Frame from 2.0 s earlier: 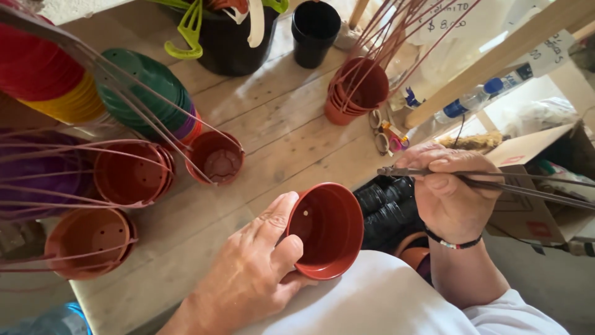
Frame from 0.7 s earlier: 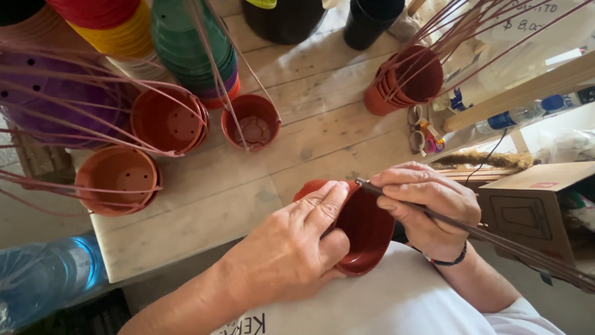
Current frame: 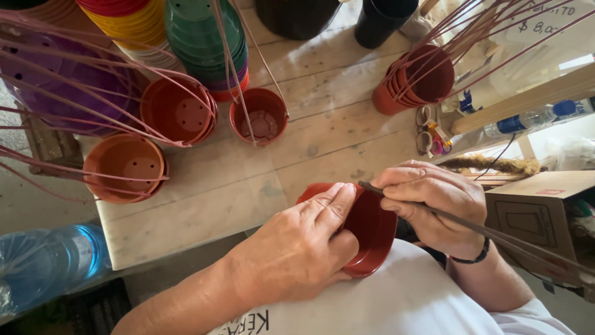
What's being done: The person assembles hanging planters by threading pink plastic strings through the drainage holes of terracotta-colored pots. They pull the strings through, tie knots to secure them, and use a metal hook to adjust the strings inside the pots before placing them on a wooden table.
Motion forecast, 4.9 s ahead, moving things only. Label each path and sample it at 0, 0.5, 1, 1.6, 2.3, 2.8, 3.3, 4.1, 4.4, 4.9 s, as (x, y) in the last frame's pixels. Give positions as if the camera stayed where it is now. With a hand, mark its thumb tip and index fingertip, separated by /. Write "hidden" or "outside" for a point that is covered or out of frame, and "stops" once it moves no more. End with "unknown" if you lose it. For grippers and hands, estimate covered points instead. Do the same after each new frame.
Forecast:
terracotta plastic pot without hanger: (361, 228) (361, 227) (356, 230) (345, 217) (346, 218) (344, 212) (335, 201) (347, 209) (347, 206) (344, 196)
dark brown plastic hanger with hook: (507, 240) (503, 227) (508, 230) (501, 263) (513, 247) (504, 273) (462, 264) (460, 259) (464, 253) (491, 223)
left hand: (362, 264)/(339, 238) (357, 272)/(346, 217) (348, 228)/(352, 177) (363, 210)/(368, 183) (357, 227)/(355, 200) (355, 217)/(351, 190) (344, 200)/(345, 173) (337, 189)/(344, 163) (340, 189)/(344, 160) (346, 192)/(346, 158)
right hand: (387, 204)/(386, 196) (387, 190)/(384, 186) (390, 198)/(392, 189) (397, 209)/(404, 207) (402, 221)/(402, 212) (394, 223)/(396, 213) (367, 206)/(379, 200) (365, 190)/(372, 182) (369, 187)/(372, 180) (383, 178)/(384, 174)

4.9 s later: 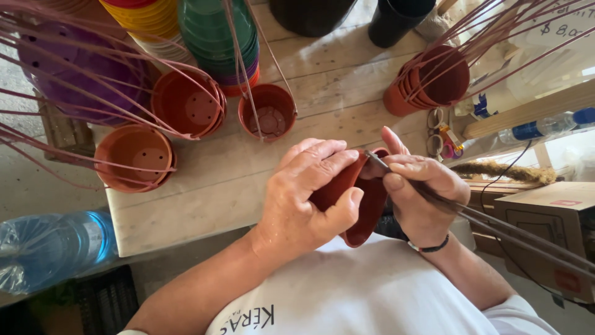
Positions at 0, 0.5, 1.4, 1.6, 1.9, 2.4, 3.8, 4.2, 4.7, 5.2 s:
terracotta plastic pot without hanger: (350, 193) (350, 190) (344, 189) (336, 174) (333, 171) (336, 174) (309, 177) (294, 174) (299, 181) (342, 82)
dark brown plastic hanger with hook: (502, 228) (511, 202) (510, 218) (521, 202) (526, 189) (531, 188) (461, 181) (364, 129) (327, 110) (337, 115)
left hand: (352, 189)/(354, 155) (353, 189)/(356, 154) (357, 192)/(352, 157) (360, 196)/(352, 164) (357, 201)/(349, 171) (358, 206)/(349, 176) (286, 165)/(286, 150) (276, 167)/(275, 147) (285, 175)/(286, 165) (349, 80)/(345, 71)
right hand: (391, 177)/(392, 172) (405, 170)/(402, 164) (390, 176)/(391, 179) (392, 172)/(397, 180) (393, 177)/(397, 183) (410, 177)/(403, 179) (380, 196)/(370, 193) (381, 198)/(379, 193) (371, 145)/(373, 136) (385, 140)/(388, 138)

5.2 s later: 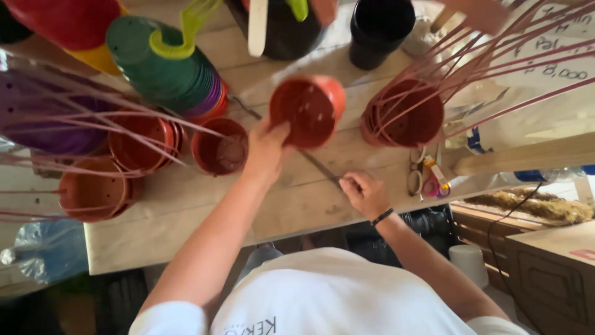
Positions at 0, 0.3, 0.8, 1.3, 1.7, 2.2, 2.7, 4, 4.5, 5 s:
terracotta plastic pot without hanger: (307, 112) (351, 43) (382, 15) stops
terracotta plastic pot with beige hanger: (220, 146) (220, 146) (220, 146) (220, 146) (220, 146) (220, 146) (220, 151) (191, 210) (192, 206) (195, 205)
stack of terracotta pots with pink hangers: (403, 114) (403, 114) (403, 114) (403, 114) (403, 114) (403, 114) (396, 114) (336, 171) (313, 186) (351, 185)
left hand: (289, 121)/(289, 109) (344, 51)/(339, 38) (363, 46)/(368, 40) (262, 204)/(269, 192) (194, 210)/(198, 194) (177, 175)/(176, 158) (171, 175)/(180, 151) (146, 232)/(154, 205) (149, 226)/(155, 197) (153, 225)/(152, 200)
right hand: (341, 180)/(345, 178) (347, 184)/(350, 182) (350, 188)/(352, 186) (339, 181)/(342, 178) (374, 176)/(377, 182) (418, 118)/(423, 123) (409, 132)/(414, 117) (358, 185)/(358, 174) (343, 185)/(341, 182) (368, 204)/(370, 206)

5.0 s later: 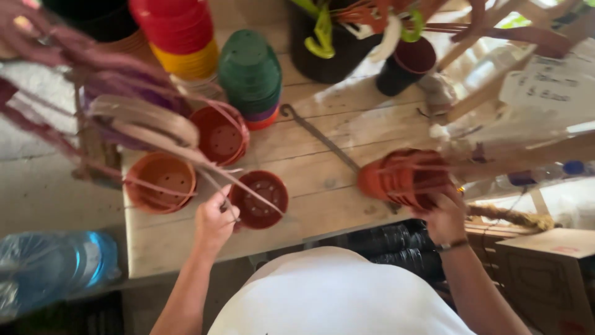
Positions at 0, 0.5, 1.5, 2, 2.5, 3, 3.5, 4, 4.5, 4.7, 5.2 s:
terracotta plastic pot with beige hanger: (258, 199) (239, 220) (276, 255) (319, 246) (363, 206) (331, 154) (313, 153) (313, 153) (314, 151) (316, 150) (301, 151)
stack of terracotta pots with pink hangers: (404, 179) (327, 192) (307, 193) (293, 193) (293, 193) (283, 191) (280, 190) (275, 190) (268, 184) (273, 177) (270, 182)
left hand: (237, 209)/(233, 187) (210, 232)/(210, 206) (242, 275)/(245, 245) (298, 272)/(292, 243) (330, 237)/(333, 218) (286, 205)/(254, 162) (283, 207)/(256, 161) (301, 210)/(241, 156) (305, 194)/(287, 176) (299, 191)/(291, 188) (299, 210)/(303, 193)
right hand: (428, 189)/(431, 191) (344, 186)/(342, 179) (216, 219)/(230, 166) (346, 291)/(336, 226) (399, 212)/(394, 200) (363, 159)/(355, 144) (331, 161)/(326, 148) (336, 160)/(329, 147) (331, 161)/(327, 149) (331, 157)/(328, 146) (322, 158)/(314, 144)

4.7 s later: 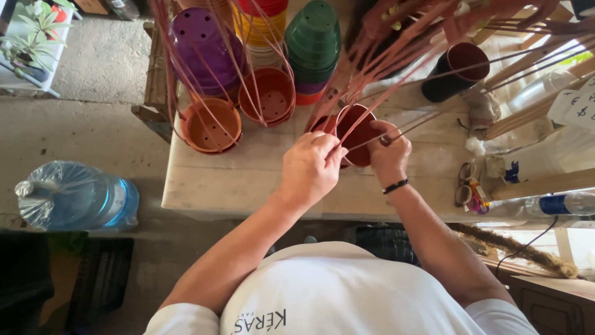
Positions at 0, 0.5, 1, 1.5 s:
terracotta plastic pot with beige hanger: (355, 134) (341, 131) (336, 137) (341, 138)
stack of terracotta pots with pink hangers: (324, 133) (320, 136) (327, 143) (332, 143)
left hand: (344, 150)/(338, 146) (341, 166)/(347, 153) (313, 160)/(307, 130) (331, 141)/(307, 125)
right hand: (373, 138)/(372, 126) (364, 137)/(360, 121) (352, 136)/(356, 117) (349, 141)/(357, 117)

